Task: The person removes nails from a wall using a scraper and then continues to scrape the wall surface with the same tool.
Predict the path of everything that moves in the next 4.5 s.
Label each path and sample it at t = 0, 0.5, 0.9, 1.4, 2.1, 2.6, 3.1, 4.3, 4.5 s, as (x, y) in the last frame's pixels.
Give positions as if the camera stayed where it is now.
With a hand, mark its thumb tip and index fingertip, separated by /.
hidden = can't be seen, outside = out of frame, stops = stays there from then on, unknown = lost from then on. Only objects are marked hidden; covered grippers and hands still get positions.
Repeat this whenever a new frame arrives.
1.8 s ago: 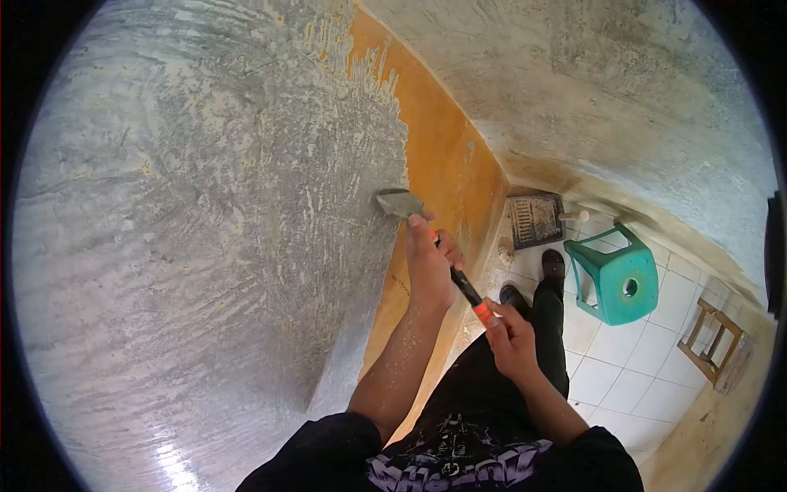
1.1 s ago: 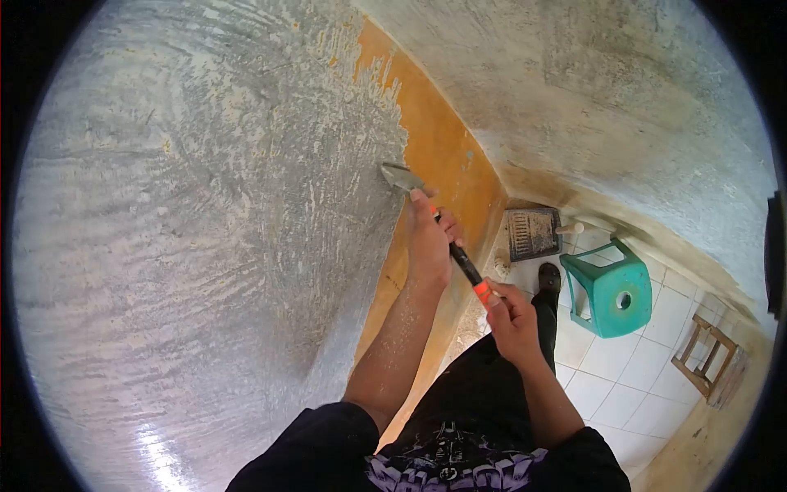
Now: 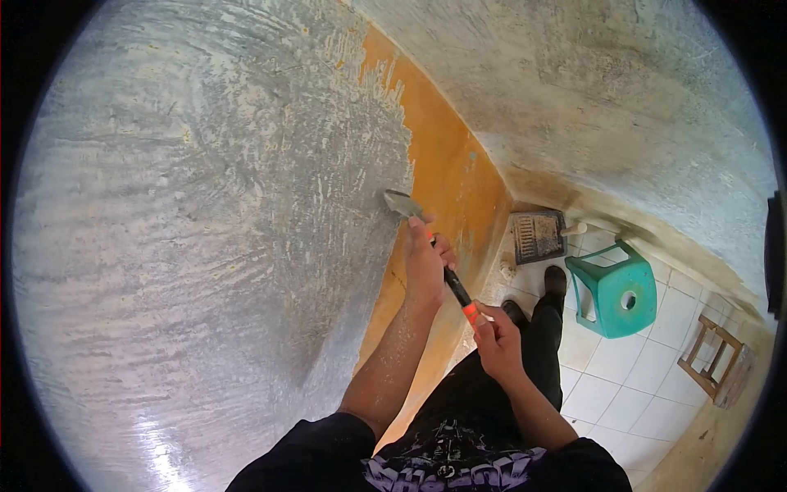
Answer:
long scraper with orange and black handle: (441, 258) (448, 252) (440, 264) (442, 259) (443, 241) (444, 231) (450, 216) (449, 228) (452, 200)
left hand: (411, 214)/(434, 218) (417, 213)/(440, 215) (410, 227)/(432, 227) (411, 219)/(435, 219) (414, 199)/(439, 199) (416, 188)/(440, 190) (418, 173)/(442, 176) (419, 188)/(442, 194) (422, 155)/(443, 164)
right hand: (479, 318)/(474, 306) (486, 311)/(480, 300) (477, 326)/(473, 312) (476, 317)/(472, 303) (481, 304)/(477, 291) (482, 297)/(477, 285) (493, 281)/(487, 271) (492, 293)/(484, 284) (493, 267)/(487, 258)

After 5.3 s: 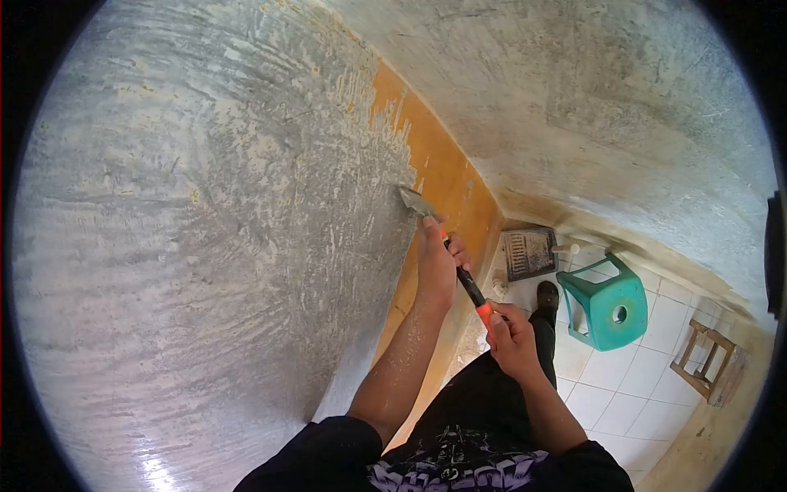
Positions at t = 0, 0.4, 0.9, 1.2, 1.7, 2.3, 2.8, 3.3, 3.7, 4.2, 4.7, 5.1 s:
long scraper with orange and black handle: (454, 256) (456, 250) (460, 249) (455, 257) (463, 236) (454, 253) (458, 274) (456, 271) (464, 258) (472, 251) (469, 272) (471, 261)
left hand: (427, 212)/(448, 215) (429, 206)/(450, 209) (433, 209)/(452, 213) (428, 215)/(447, 218) (433, 196)/(452, 198) (427, 216)/(447, 216) (432, 232)/(451, 230) (452, 211)/(452, 222) (454, 197)/(457, 209) (458, 196)/(463, 198) (451, 215)/(460, 217) (452, 205)/(462, 202)
right hand: (493, 313)/(487, 304) (494, 309)/(486, 299) (493, 304)/(485, 295) (487, 313)/(479, 302) (498, 291)/(491, 282) (492, 312)/(483, 302) (487, 329)/(472, 320) (483, 310)/(457, 317) (490, 298)/(463, 307) (501, 291)/(474, 304) (500, 306)/(473, 321) (502, 297)/(474, 311)

